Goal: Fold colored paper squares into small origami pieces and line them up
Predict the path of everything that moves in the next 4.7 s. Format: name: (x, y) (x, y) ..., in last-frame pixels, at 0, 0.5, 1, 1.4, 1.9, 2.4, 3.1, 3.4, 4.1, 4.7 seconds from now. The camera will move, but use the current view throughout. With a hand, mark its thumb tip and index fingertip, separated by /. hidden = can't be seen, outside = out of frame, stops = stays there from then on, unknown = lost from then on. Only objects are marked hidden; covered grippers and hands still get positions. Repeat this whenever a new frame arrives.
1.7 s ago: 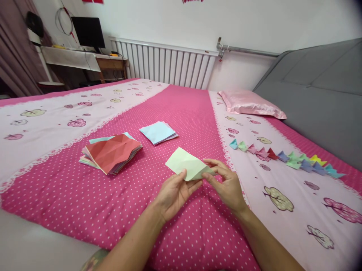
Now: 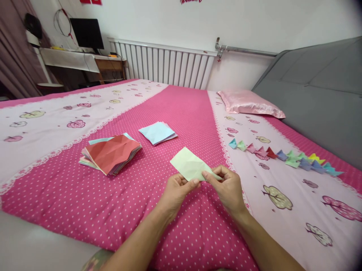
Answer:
light green origami paper: (191, 165) (190, 164) (185, 159) (185, 160) (188, 159) (198, 169) (193, 164) (196, 165) (197, 167) (192, 162)
left hand: (200, 178)/(202, 173) (198, 175)/(200, 172) (190, 169)/(191, 170) (189, 170)/(187, 176) (189, 171)/(190, 172) (184, 169)/(190, 160) (191, 174)/(193, 166) (199, 180)/(196, 168) (196, 175)/(187, 158) (193, 171)/(192, 176)
right hand: (205, 172)/(213, 181) (204, 173)/(214, 176) (207, 170)/(209, 164) (206, 170)/(208, 164) (200, 176)/(200, 169) (202, 177)/(210, 151) (203, 175)/(199, 174) (205, 172)/(205, 176) (204, 175)/(215, 173) (212, 167)/(210, 161)

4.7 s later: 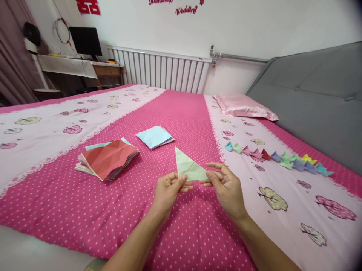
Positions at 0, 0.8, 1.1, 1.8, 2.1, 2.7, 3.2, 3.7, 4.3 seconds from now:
light green origami paper: (188, 166) (193, 170) (193, 173) (198, 187) (200, 186) (202, 186) (202, 187) (196, 189) (190, 184)
left hand: (190, 175)/(189, 180) (194, 178)/(195, 182) (190, 177)/(190, 181) (194, 181)/(195, 188) (193, 181)/(193, 189) (196, 183)/(196, 190) (210, 198)/(201, 173) (193, 187)/(191, 169) (185, 176)/(191, 169)
right hand: (207, 171)/(206, 165) (204, 172)/(198, 174) (203, 177)/(198, 173) (204, 177)/(200, 168) (203, 179)/(199, 166) (196, 184)/(196, 187) (200, 184)/(196, 174) (201, 186)/(192, 173) (198, 185)/(189, 177)

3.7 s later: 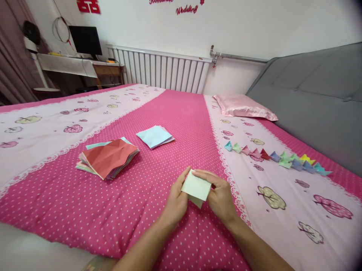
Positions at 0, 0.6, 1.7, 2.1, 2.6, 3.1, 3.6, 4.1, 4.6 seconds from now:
light green origami paper: (196, 187) (190, 182) (195, 185) (192, 181) (188, 187) (188, 188) (193, 188) (195, 185) (196, 183)
left hand: (193, 186)/(191, 168) (185, 174)/(191, 168) (192, 178)/(199, 186) (187, 173)/(194, 176) (187, 178)/(192, 183) (185, 177)/(190, 181) (191, 184)/(198, 184) (199, 189)/(203, 187) (190, 177)/(199, 188)
right hand: (201, 184)/(192, 172) (198, 184)/(188, 175) (198, 177)/(198, 167) (202, 174)/(201, 168) (199, 180)/(193, 176) (198, 188)/(190, 181) (194, 185)/(194, 186) (195, 182)/(201, 183) (199, 179)/(206, 173)

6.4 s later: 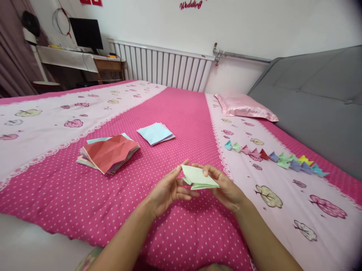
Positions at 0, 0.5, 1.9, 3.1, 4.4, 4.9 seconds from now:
light green origami paper: (199, 178) (203, 196) (193, 181) (197, 176) (190, 190) (194, 191)
left hand: (182, 168)/(190, 163) (189, 179)/(199, 189) (188, 174)/(195, 173) (191, 175)/(188, 176) (190, 172)/(193, 187) (190, 172)/(194, 189)
right hand: (206, 177)/(207, 176) (205, 183)/(209, 190) (198, 180)/(195, 176) (203, 173)/(205, 174) (199, 175)/(198, 172) (189, 188)/(194, 170)

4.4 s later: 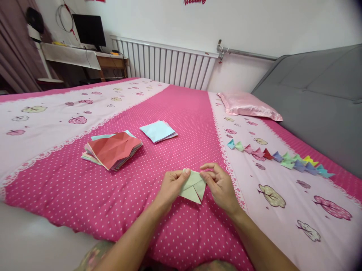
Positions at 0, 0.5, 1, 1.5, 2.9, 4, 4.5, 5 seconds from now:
light green origami paper: (193, 187) (197, 188) (201, 182) (203, 182) (189, 182) (189, 172) stops
left hand: (193, 169)/(196, 184) (193, 170)/(197, 186) (204, 183)/(202, 187) (203, 183)/(206, 190) (188, 174)/(192, 174) (197, 177)/(195, 173) (197, 178)/(197, 177) (197, 178)/(196, 180)
right hand: (202, 172)/(201, 170) (192, 185)/(197, 167) (199, 176)/(202, 169) (207, 167)/(203, 164) (199, 177)/(199, 163) (198, 176)/(202, 173) (202, 173)/(204, 167) (199, 176)/(197, 168)

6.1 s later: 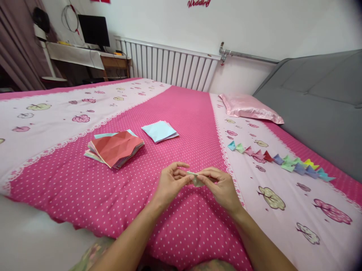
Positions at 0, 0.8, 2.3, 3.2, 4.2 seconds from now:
light green origami paper: (196, 178) (196, 178) (197, 178) (204, 184) (208, 178)
left hand: (196, 176)/(192, 170) (202, 182)/(197, 180) (194, 172)/(197, 174) (203, 178)/(208, 174) (204, 182)/(205, 176)
right hand: (199, 176)/(195, 176) (199, 175)/(196, 175) (202, 172)/(197, 167) (200, 177)/(197, 171) (205, 176)/(200, 167)

